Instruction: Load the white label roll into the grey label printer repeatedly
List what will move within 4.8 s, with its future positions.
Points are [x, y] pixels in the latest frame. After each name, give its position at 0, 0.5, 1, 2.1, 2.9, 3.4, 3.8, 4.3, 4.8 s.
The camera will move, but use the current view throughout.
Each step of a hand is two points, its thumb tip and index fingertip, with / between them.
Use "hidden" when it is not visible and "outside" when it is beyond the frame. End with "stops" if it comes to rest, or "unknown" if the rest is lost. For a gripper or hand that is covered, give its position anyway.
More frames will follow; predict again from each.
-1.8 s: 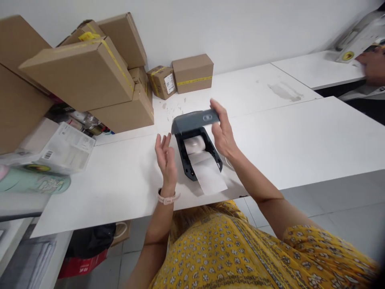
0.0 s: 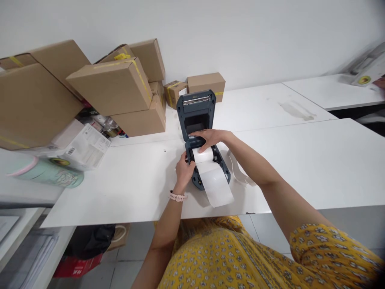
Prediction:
large white label roll: [203, 154] [201, 155] [202, 155] [237, 135] [225, 138] [222, 143] stops
small white paper roll: [233, 150] [233, 150] [233, 150] [233, 150] [233, 150] [233, 150] [242, 148] [201, 162] [201, 163]
right hand: [200, 154]/[190, 134] [201, 159]/[193, 138] [201, 162]/[191, 141] [237, 145]/[236, 106] [224, 143]/[228, 122] [240, 141]/[238, 131] [241, 148]/[233, 144] [200, 163]/[195, 157] [202, 171]/[196, 171]

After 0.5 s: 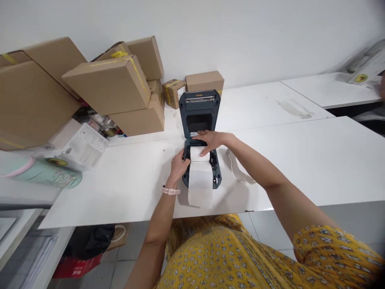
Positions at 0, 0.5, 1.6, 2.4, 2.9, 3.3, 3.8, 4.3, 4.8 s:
large white label roll: [200, 153] [201, 154] [237, 133] [224, 137] [221, 141] stops
small white paper roll: [232, 149] [232, 149] [232, 149] [232, 149] [232, 149] [241, 147] [201, 160] stops
right hand: [201, 158]/[192, 137] [200, 160]/[190, 140] [237, 143]/[236, 104] [223, 141]/[227, 121] [239, 139]/[237, 130] [240, 147]/[232, 142] [199, 161]/[194, 156] [201, 169]/[195, 170] [202, 192]/[197, 182]

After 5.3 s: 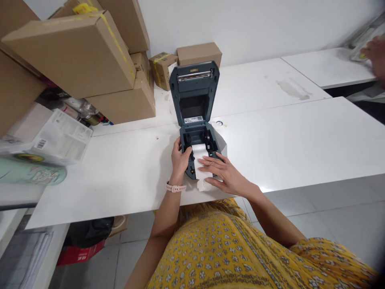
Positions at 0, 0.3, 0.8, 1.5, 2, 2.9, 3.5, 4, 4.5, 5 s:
grey label printer: [197, 127] [197, 126] [197, 126] [200, 132] [201, 146] [203, 146] [202, 147] [201, 145] [207, 141] [198, 127]
left hand: [190, 147]/[183, 136] [191, 147]/[183, 136] [192, 145]/[183, 135] [207, 179]/[180, 162] [198, 177]/[181, 160] [205, 183]/[209, 198] [211, 180]/[211, 193] [185, 172]/[180, 161] [175, 152]/[171, 139] [191, 140]/[181, 130]
right hand: [206, 179]/[198, 171] [208, 181]/[200, 172] [211, 182]/[202, 174] [233, 50]/[206, 65] [214, 168]/[204, 156] [219, 166]/[208, 153] [209, 165]/[203, 157] [206, 172]/[202, 156] [220, 150]/[226, 116] [205, 88]/[204, 70]

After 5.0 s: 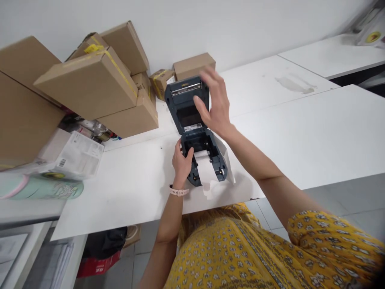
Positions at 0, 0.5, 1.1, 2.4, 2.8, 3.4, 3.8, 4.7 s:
grey label printer: [196, 135] [197, 136] [197, 137] [198, 136] [198, 135] [198, 135] [197, 136] [201, 152]
large white label roll: [218, 132] [218, 132] [218, 132] [210, 124] [200, 150] [199, 148] [199, 148] hidden
small white paper roll: [201, 155] [202, 153] [267, 140] hidden hidden [231, 146] stops
left hand: [191, 147]/[182, 139] [191, 145]/[179, 135] [188, 145]/[177, 136] [186, 147]/[176, 137] [186, 147]/[176, 138] [187, 146]/[181, 138] [216, 160]/[207, 153] [204, 201]/[210, 209]
right hand: [196, 100]/[194, 84] [198, 154]/[198, 156] [267, 140]/[248, 133] [206, 139]/[200, 126] [196, 161]/[192, 148] [203, 72]/[192, 61] [205, 90]/[191, 87] [219, 176]/[208, 166]

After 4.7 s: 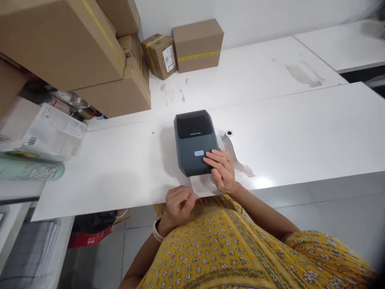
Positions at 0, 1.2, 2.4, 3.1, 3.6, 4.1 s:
left hand: [195, 194]/[200, 201] [208, 189]/[205, 185] [184, 176]/[187, 181] [189, 172]/[175, 155] stops
right hand: [212, 168]/[201, 158] [218, 169]/[202, 163] [210, 160]/[206, 148] [204, 166]/[200, 154] [211, 163]/[202, 151] [217, 166]/[222, 141]

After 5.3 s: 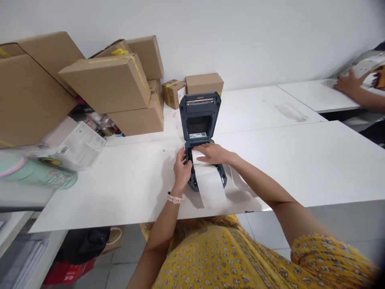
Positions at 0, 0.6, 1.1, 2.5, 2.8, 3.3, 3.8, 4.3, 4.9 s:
large white label roll: [201, 156] [224, 139] [222, 138] [221, 142] stops
small white paper roll: [232, 156] [232, 156] [232, 156] [205, 162] [202, 161] [203, 163] stops
left hand: [191, 161]/[184, 148] [190, 162]/[181, 147] [190, 161]/[183, 147] [192, 161]/[185, 150] [192, 160]/[186, 150] [195, 158]/[187, 149] [197, 159]/[187, 148] [204, 174]/[186, 160] [207, 186]/[185, 169]
right hand: [197, 158]/[193, 151] [227, 147]/[213, 120] [217, 145]/[215, 127] [203, 162]/[196, 160] [207, 181]/[198, 174] [210, 191]/[200, 182] [213, 192]/[201, 182] [221, 205]/[209, 193] [231, 109]/[215, 105]

